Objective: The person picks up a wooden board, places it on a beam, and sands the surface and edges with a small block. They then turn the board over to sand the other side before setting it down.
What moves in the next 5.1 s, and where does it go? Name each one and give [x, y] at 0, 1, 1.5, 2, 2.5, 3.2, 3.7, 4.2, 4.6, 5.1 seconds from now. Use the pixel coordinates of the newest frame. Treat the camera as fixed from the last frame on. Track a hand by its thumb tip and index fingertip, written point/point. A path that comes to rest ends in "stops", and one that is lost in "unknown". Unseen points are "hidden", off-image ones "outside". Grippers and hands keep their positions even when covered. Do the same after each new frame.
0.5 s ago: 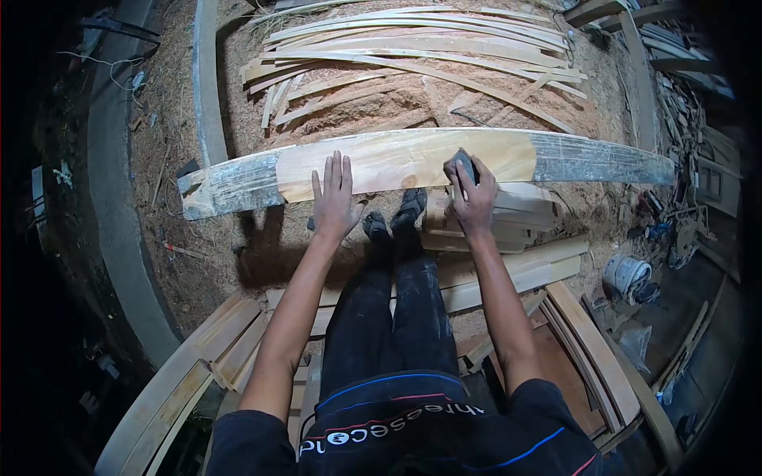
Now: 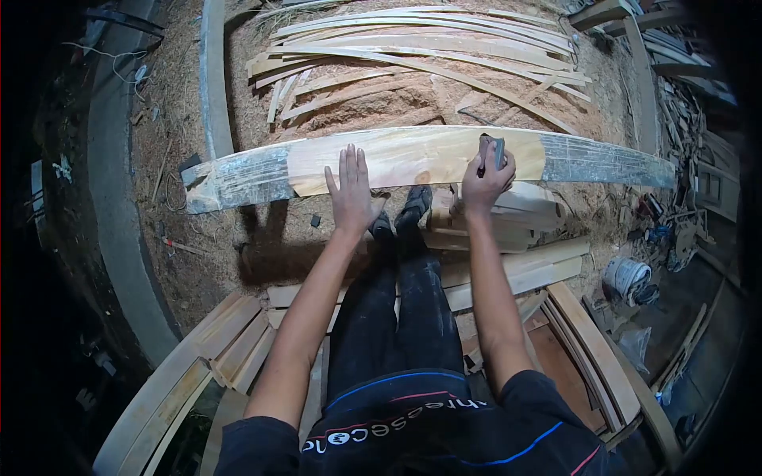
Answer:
small dark sanding block: [492, 152] [419, 140] [374, 143] [320, 152] [309, 165] [374, 145] [446, 142] [480, 153] [470, 165] [494, 158]
left hand: [384, 200]/[358, 151] [337, 199]/[306, 150] [324, 198]/[287, 157] [315, 196]/[281, 161] [305, 190]/[281, 161] [341, 196]/[311, 148] [357, 192]/[332, 141] [397, 189]/[380, 133] [416, 186]/[403, 132] [438, 182]/[442, 130]
right hand: [474, 160]/[486, 140] [402, 149]/[416, 128] [354, 159]/[361, 138] [311, 170]/[310, 148] [302, 185]/[298, 163] [365, 162]/[367, 141] [432, 152]/[442, 135] [468, 160]/[483, 143] [464, 177]/[471, 158] [491, 166]/[500, 149]

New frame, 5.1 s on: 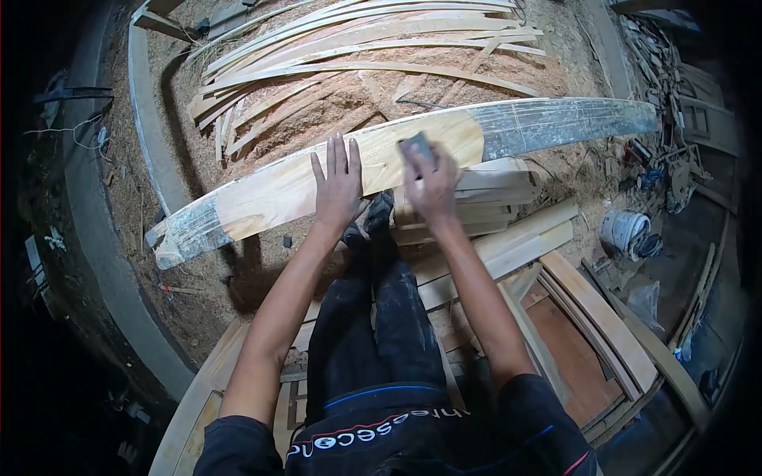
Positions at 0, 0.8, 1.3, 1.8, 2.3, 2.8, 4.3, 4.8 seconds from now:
pale wooden board: [352, 167] [352, 167] [352, 167] [352, 167] [352, 167] [350, 177] [248, 178] [187, 196]
small dark sanding block: [418, 152] [469, 128] [476, 129] [502, 131] stops
left hand: [364, 193]/[348, 140] [386, 194]/[370, 131] [443, 170]/[420, 116] [452, 130]/[441, 100] [378, 159]/[359, 125] [327, 204]/[292, 154] [183, 305]/[130, 260] [147, 340]/[74, 344]
right hand: [411, 165]/[416, 144] [462, 135]/[474, 117] [473, 134]/[490, 117] [496, 131]/[516, 118] [402, 164]/[417, 110] [354, 192]/[344, 136] [259, 287]/[184, 188] [228, 329]/[175, 232]

